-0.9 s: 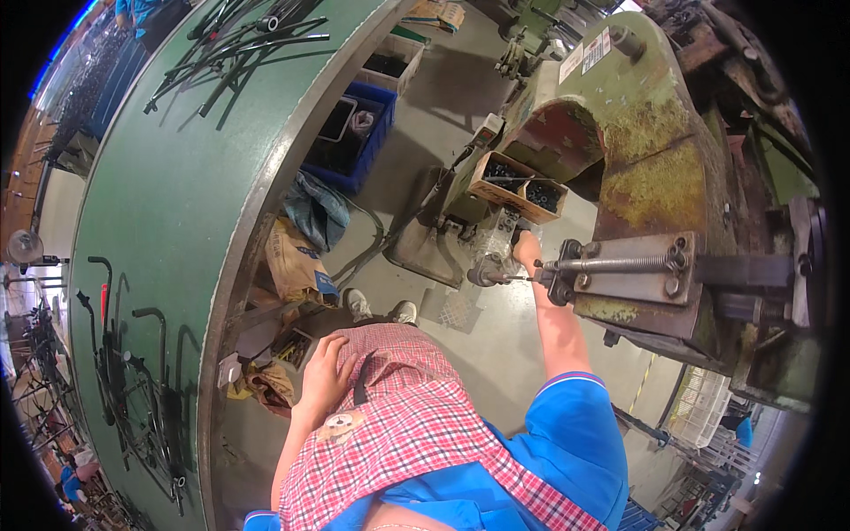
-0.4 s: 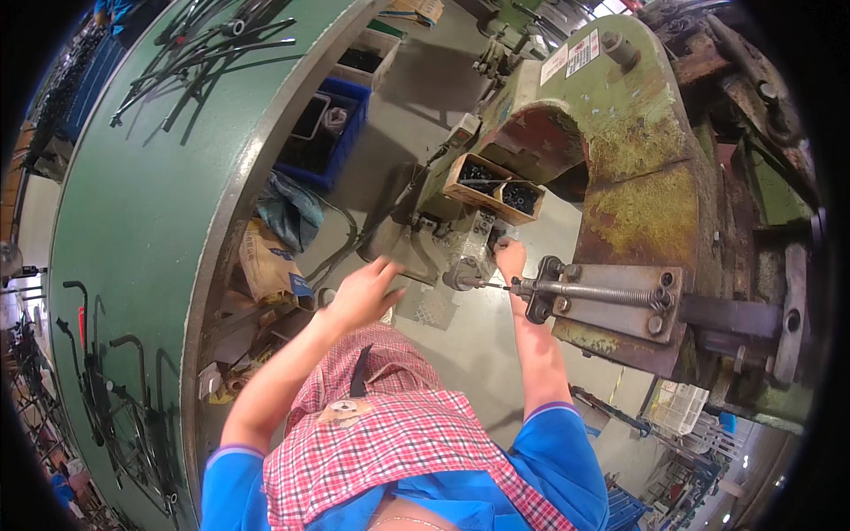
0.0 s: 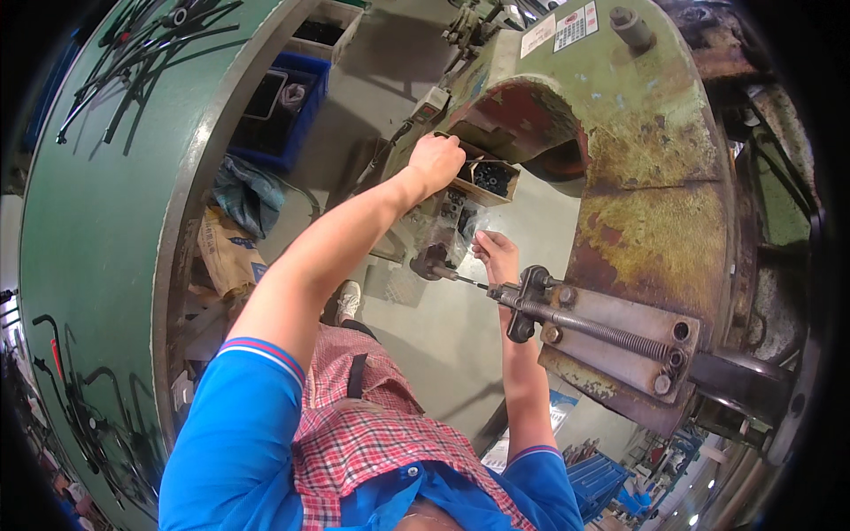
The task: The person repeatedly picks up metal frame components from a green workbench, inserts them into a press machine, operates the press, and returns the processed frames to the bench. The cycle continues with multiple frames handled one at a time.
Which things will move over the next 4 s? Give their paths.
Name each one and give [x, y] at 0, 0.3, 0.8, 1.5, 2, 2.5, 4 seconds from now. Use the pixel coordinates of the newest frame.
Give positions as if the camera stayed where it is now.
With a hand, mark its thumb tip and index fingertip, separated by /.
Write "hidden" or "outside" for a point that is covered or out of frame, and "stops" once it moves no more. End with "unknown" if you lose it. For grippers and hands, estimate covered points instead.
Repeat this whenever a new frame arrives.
small dark metal rivet: hidden hidden [472, 224] [393, 273] [378, 289] [358, 317] [348, 328]
left hand: [451, 162]/[448, 160] [472, 157]/[474, 155] [471, 216]/[469, 226] [398, 271]/[401, 277] [386, 290]/[388, 295] [363, 315]/[366, 318] [357, 330]/[358, 331]
right hand: [481, 232]/[478, 233] [494, 244]/[486, 243] [481, 232]/[478, 231] [461, 211]/[461, 214] [468, 225]/[470, 227] [469, 231]/[470, 228] [453, 218]/[456, 219]

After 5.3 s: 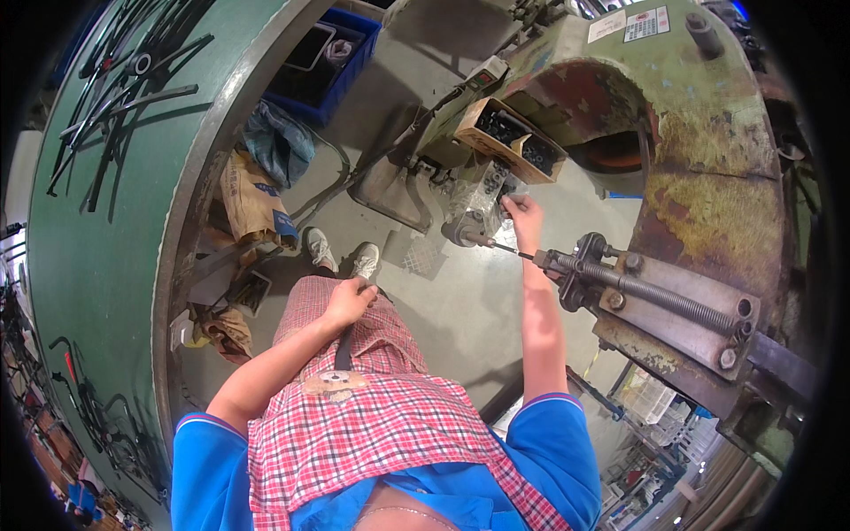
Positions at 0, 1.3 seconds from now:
black tubular metal frame: [117, 104] [51, 190]
left hand: [374, 289]/[372, 290] [113, 203]/[101, 202]
right hand: [508, 202]/[507, 200] [402, 276]/[429, 246]

